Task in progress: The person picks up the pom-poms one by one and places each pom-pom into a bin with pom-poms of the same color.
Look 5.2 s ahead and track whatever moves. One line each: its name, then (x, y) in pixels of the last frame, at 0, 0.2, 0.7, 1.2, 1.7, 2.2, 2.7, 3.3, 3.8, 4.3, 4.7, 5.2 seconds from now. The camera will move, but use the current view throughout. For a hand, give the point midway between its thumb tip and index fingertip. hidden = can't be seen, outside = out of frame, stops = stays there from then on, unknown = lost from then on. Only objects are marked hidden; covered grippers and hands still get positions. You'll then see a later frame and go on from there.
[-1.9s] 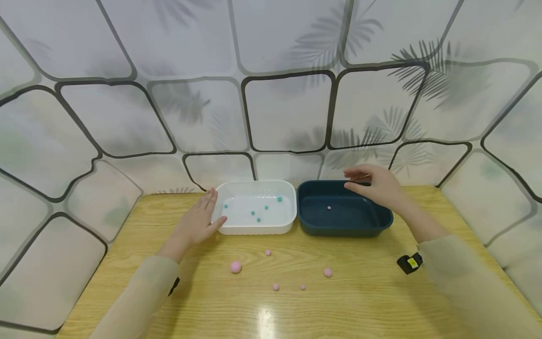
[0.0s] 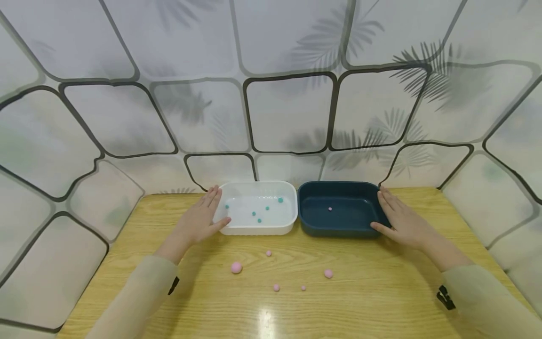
large pink pom-pom: (236, 268) (236, 268) (236, 268) (236, 268) (236, 268) (236, 268) (236, 267) (254, 260) (279, 242) (296, 216) (304, 203) (312, 195)
left hand: (225, 204) (227, 207) (226, 223) (224, 242) (233, 262) (237, 266) (239, 268) (257, 261) (282, 243) (298, 217) (305, 204) (313, 195)

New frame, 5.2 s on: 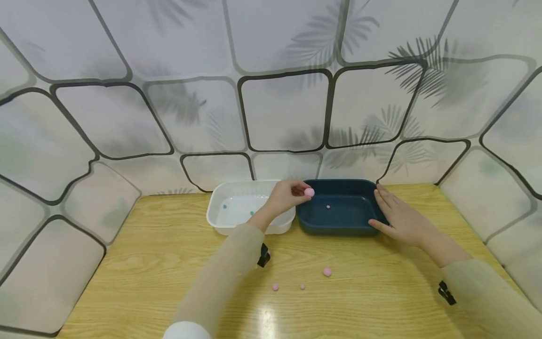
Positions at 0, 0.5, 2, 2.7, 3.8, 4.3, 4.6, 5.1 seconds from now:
large pink pom-pom: (309, 193) (364, 203) stops
left hand: (311, 194) (313, 191) (284, 210) (267, 225) (269, 251) stops

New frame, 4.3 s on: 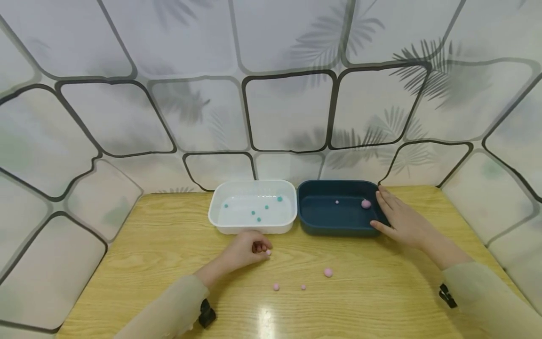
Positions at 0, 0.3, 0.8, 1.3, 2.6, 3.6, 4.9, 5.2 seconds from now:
small pink pom-pom: (268, 252) (268, 252) (268, 249) (282, 250) (307, 204) (310, 191) hidden hidden
left hand: (271, 253) (271, 253) (271, 250) (284, 250) (309, 204) (311, 191) (304, 204) (301, 214)

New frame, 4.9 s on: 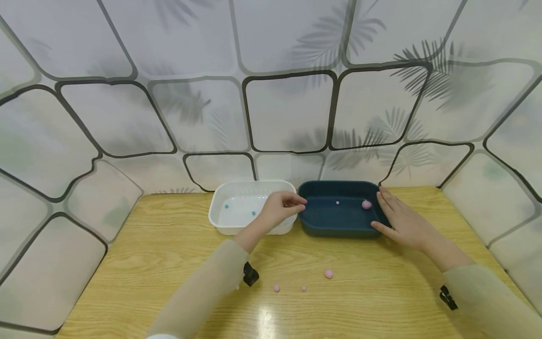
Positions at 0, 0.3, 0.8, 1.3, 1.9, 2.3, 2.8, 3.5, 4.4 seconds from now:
small pink pom-pom: (276, 288) (276, 288) (276, 288) (276, 288) (276, 288) (276, 288) (276, 288) (276, 288) (285, 275)
left hand: (305, 205) (301, 214) (293, 229) (285, 246) (279, 267) (278, 282) (280, 287) (280, 289) (289, 276)

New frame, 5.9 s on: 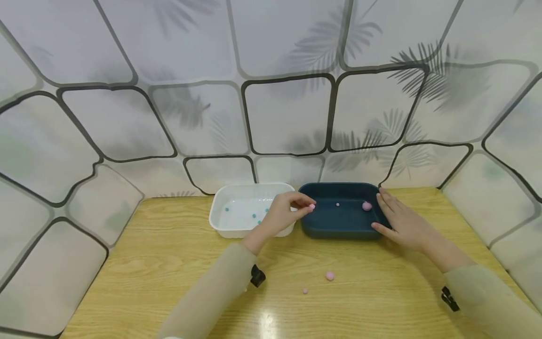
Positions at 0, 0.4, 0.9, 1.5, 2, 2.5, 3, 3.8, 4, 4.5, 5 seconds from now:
small pink pom-pom: (312, 206) (311, 190) (310, 189) (318, 220) stops
left hand: (314, 206) (312, 190) (312, 188) (310, 187) (308, 188) (307, 197) (306, 216) (306, 250) (305, 258) (304, 270) (308, 282)

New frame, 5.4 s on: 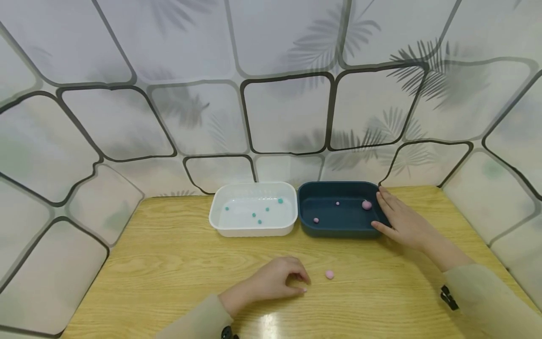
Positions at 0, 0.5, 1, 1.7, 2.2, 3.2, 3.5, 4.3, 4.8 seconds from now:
tiny pink pom-pom: (305, 290) (305, 290) (305, 289) (308, 283) (312, 264) (317, 205) (314, 197) (308, 190) (308, 189)
left hand: (307, 287) (308, 288) (308, 289) (308, 283) (312, 264) (317, 207) (315, 198) (308, 189) (309, 188)

